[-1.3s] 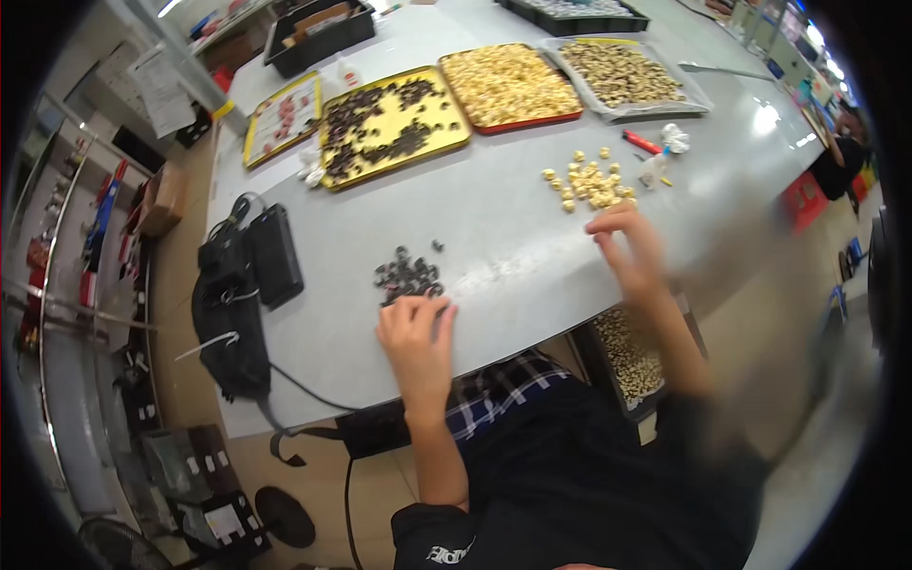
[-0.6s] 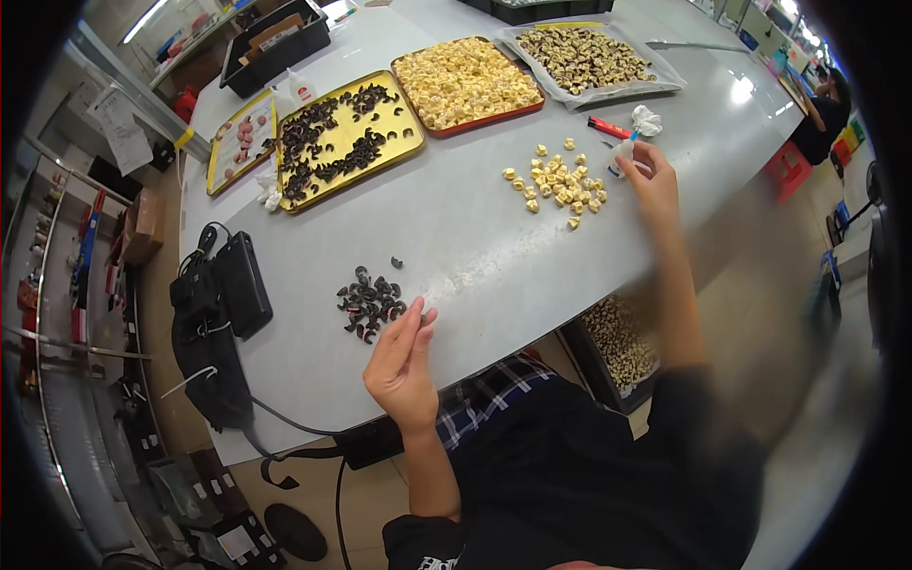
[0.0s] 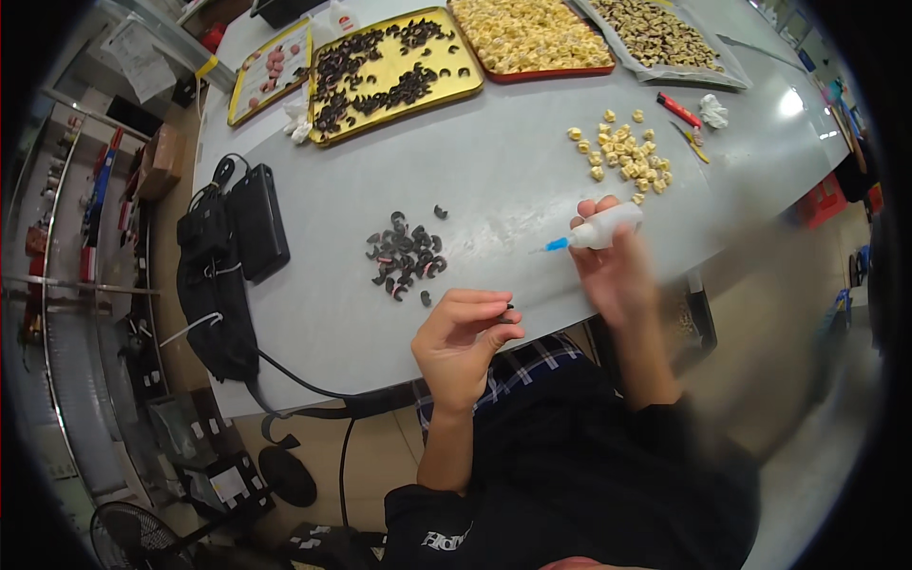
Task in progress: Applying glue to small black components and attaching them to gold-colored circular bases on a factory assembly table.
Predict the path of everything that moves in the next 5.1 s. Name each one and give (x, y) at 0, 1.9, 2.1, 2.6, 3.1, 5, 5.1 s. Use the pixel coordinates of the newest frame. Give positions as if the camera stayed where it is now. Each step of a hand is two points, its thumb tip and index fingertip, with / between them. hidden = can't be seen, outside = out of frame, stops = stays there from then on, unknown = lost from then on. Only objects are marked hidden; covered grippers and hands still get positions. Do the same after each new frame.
glue bottle with blue nozzle: (604, 225) (583, 247) (584, 245) (590, 244) (596, 243) (701, 178) (701, 178)
small black curved piece: (509, 306) (511, 307) (512, 308) (514, 308) (512, 305) (509, 340) (509, 344)
left hand: (515, 323)/(498, 306) (541, 344)/(483, 308) (541, 344)/(483, 309) (544, 344)/(487, 309) (540, 341)/(480, 304) (527, 332)/(481, 301) (530, 339)/(484, 306)
right hand: (627, 199)/(597, 196) (612, 237)/(576, 229) (617, 235)/(580, 227) unknown

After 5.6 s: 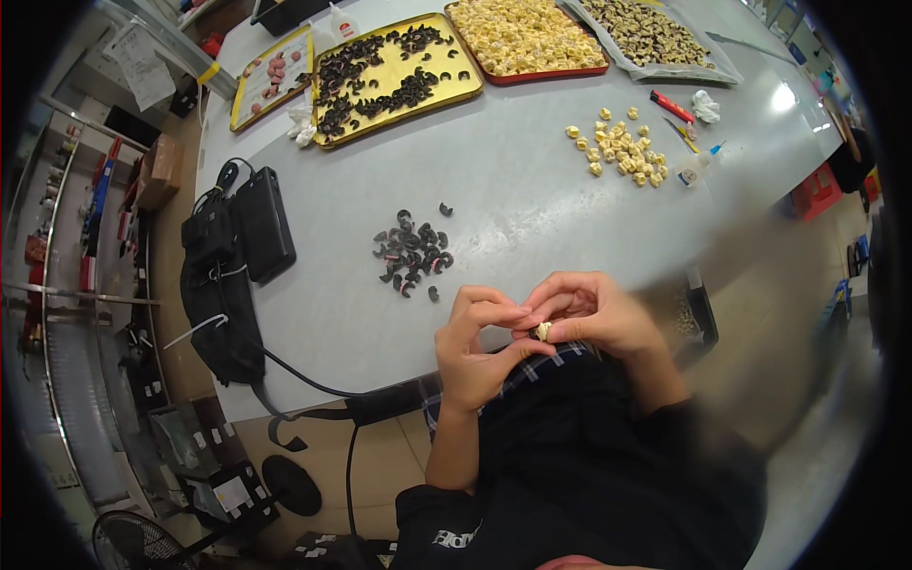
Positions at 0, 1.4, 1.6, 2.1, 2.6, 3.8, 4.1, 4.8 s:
glue bottle with blue nozzle: (695, 170) (695, 170) (695, 170) (695, 170) (695, 170) (615, 220) (584, 245) (574, 253)
small black curved piece: (534, 333) (547, 296) (531, 264) (474, 143) stops
round gold base: (544, 331) (553, 291) (538, 262) (474, 147) stops
small black curved piece: (433, 294) (433, 294) (436, 295) (442, 299) (449, 303) (465, 317) (490, 316) (500, 323)
left hand: (549, 348)/(520, 313) (448, 304)/(431, 282) (447, 301)/(434, 287) (440, 309)/(434, 299) (448, 302)/(443, 275) (483, 318)/(464, 302) (507, 328)/(488, 305) (511, 335)/(498, 309)
right hand: (546, 336)/(527, 305) (549, 299)/(544, 280) (540, 272)/(531, 255) (605, 220)/(608, 184) (702, 190)/(728, 175) (644, 224)/(626, 203) (608, 225)/(580, 220) (598, 247)/(566, 235)

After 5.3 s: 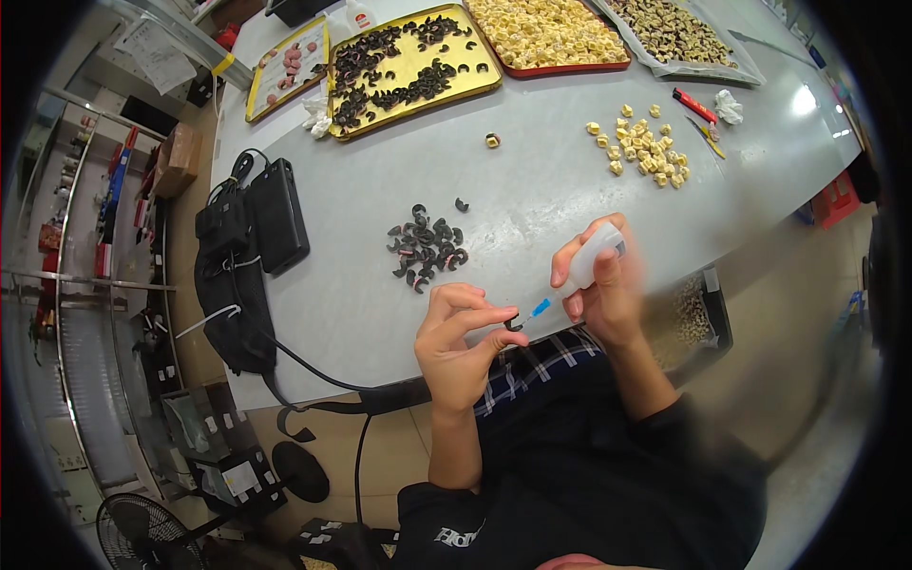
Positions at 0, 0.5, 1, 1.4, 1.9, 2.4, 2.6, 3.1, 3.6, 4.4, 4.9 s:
glue bottle with blue nozzle: (593, 255) (593, 257) (613, 243) (731, 193) (734, 182) hidden hidden hidden hidden hidden (727, 179)
small black curved piece: (513, 323) (515, 322) (509, 321) (501, 320) (502, 317) (505, 318) (503, 319) (504, 321) (506, 326) (556, 255) (573, 220)
round gold base: hidden hidden hidden hidden hidden hidden hidden (569, 243) (517, 324) (564, 257) (580, 216)
left hand: (527, 337)/(508, 310) (530, 338)/(511, 312) (528, 338)/(505, 313) (521, 335)/(499, 311) (522, 329)/(500, 306) (524, 329)/(503, 307) (524, 332)/(504, 310) (522, 332)/(503, 309) (525, 339)/(505, 313) (515, 327)/(503, 303) (504, 300)/(510, 290)
right hand: (615, 250)/(589, 241) (614, 251)/(587, 236) (637, 234)/(614, 223) (726, 195)/(740, 179) (724, 188)/(750, 175) (624, 174)/(617, 164) (609, 178)/(610, 166) (572, 252)/(568, 237) (528, 321)/(516, 299) (569, 262)/(551, 247) (589, 221)/(572, 199)

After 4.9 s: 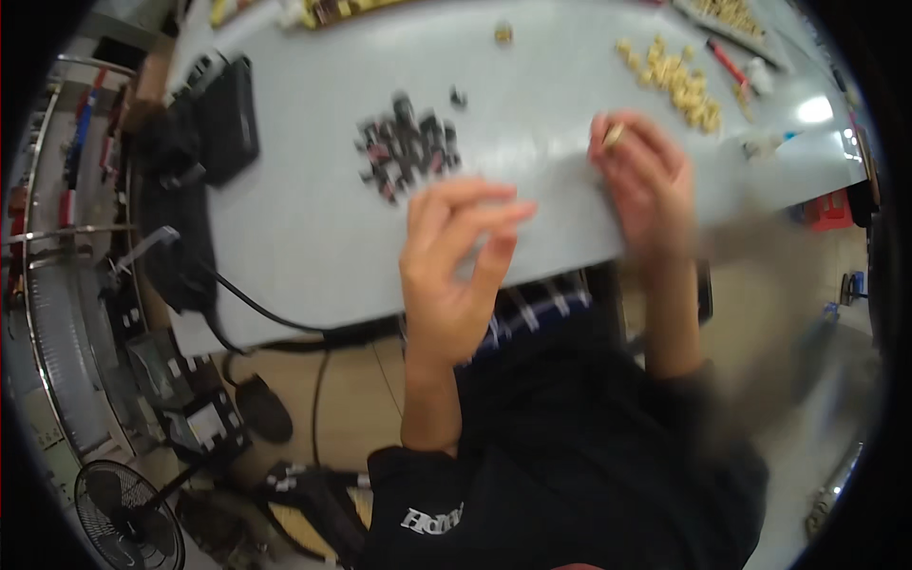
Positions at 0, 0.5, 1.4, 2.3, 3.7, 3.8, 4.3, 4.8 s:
glue bottle with blue nozzle: (762, 145) (762, 145) (762, 145) (762, 145) (762, 145) (762, 145) (760, 152) (695, 142)
small black curved piece: (606, 140) (597, 139) (539, 239) (524, 102) outside stops
round gold base: (613, 137) (604, 136) (548, 236) (526, 104) outside stops
small black curved piece: hidden hidden hidden hidden (456, 225) (445, 229) (469, 235) (495, 242)
left hand: (516, 225)/(521, 213) (522, 236)/(531, 219) (536, 249)/(542, 219) (506, 225)/(489, 185) (470, 236)/(451, 217) (456, 238)/(436, 213) (494, 247)/(475, 219) (511, 250)/(501, 227)
right hand: (631, 143)/(610, 114) (617, 147)/(598, 116) (558, 245)/(542, 172) (527, 152)/(530, 112) (746, 181)/(765, 174) (775, 174)/(801, 175) (748, 148)/(757, 145) (720, 141)/(690, 108)

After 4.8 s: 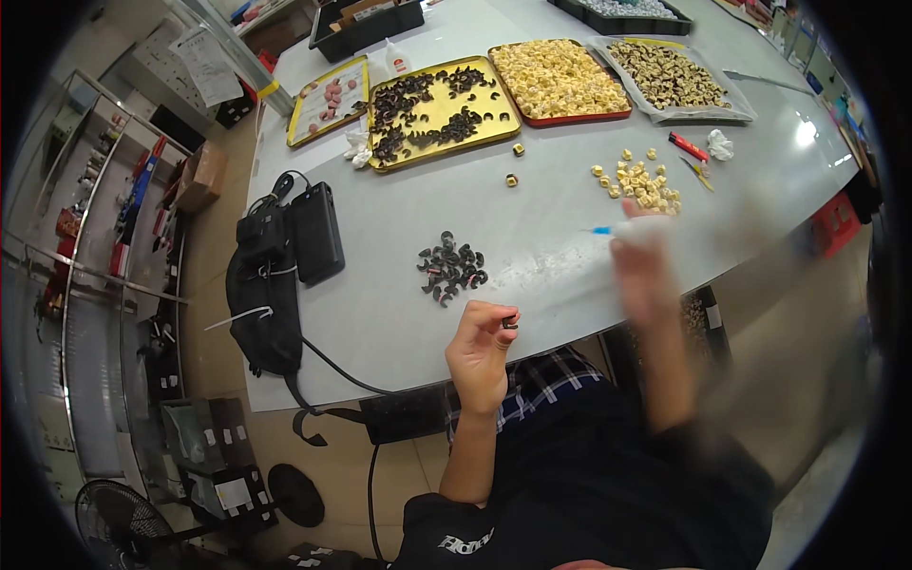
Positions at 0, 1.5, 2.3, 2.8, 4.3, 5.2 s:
glue bottle with blue nozzle: (641, 231) (593, 268) (615, 255) (721, 218) (730, 212) (730, 212)
small black curved piece: (509, 322) (526, 316) (527, 317) (555, 331) (566, 326) (550, 344)
round gold base: hidden hidden hidden hidden (697, 219) (559, 341)
left hand: (518, 326)/(512, 312) (533, 336)/(523, 317) (535, 338)/(521, 319) (516, 334)/(504, 323) (525, 337)/(511, 320) (552, 363)/(545, 337)
right hand: (659, 224)/(639, 206) (613, 253)/(582, 251) (638, 243)/(612, 235) (712, 222)/(728, 208) (681, 225)/(680, 210) (555, 353)/(538, 320)

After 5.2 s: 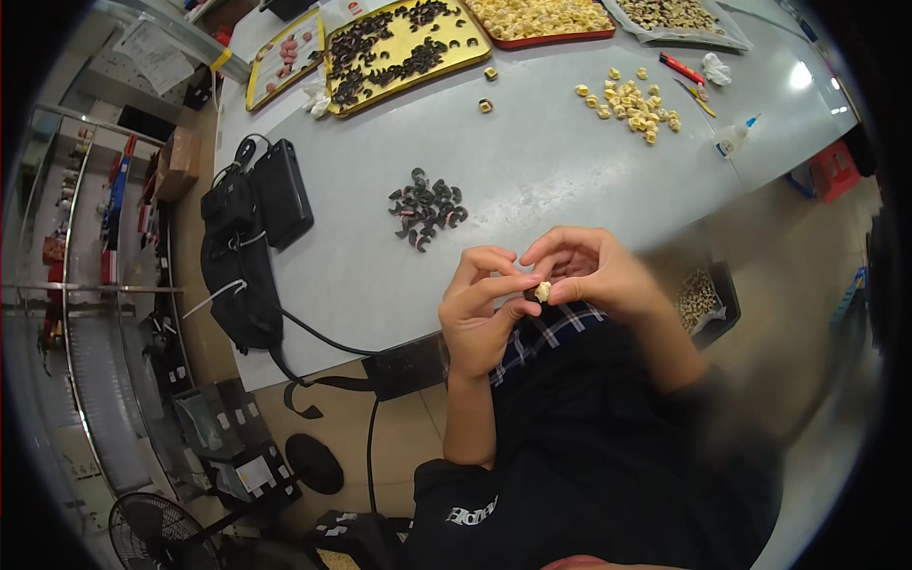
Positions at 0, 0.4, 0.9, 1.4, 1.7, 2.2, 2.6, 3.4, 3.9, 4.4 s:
small black curved piece: (532, 294) (543, 285) (544, 263) (563, 247) (546, 249) (509, 162) (495, 48) stops
round gold base: (543, 291) (524, 286) (529, 259) (572, 238) (553, 241) (512, 163) (473, 57) stops
left hand: (546, 307)/(535, 278) (554, 294)/(547, 260) (561, 289)/(537, 240) (491, 300)/(499, 251) (506, 288)/(505, 253) (514, 276)/(514, 249) (518, 274)/(524, 246) (518, 270)/(514, 243) (500, 264)/(474, 247) (505, 270)/(492, 257)
right hand: (548, 296)/(525, 259) (557, 287)/(535, 261) (556, 265)/(538, 247) (569, 259)/(549, 231) (561, 249)/(528, 224) (523, 177)/(513, 150) (495, 189)/(482, 164) (482, 220)/(479, 206) (502, 258)/(493, 245) (511, 261)/(507, 250)

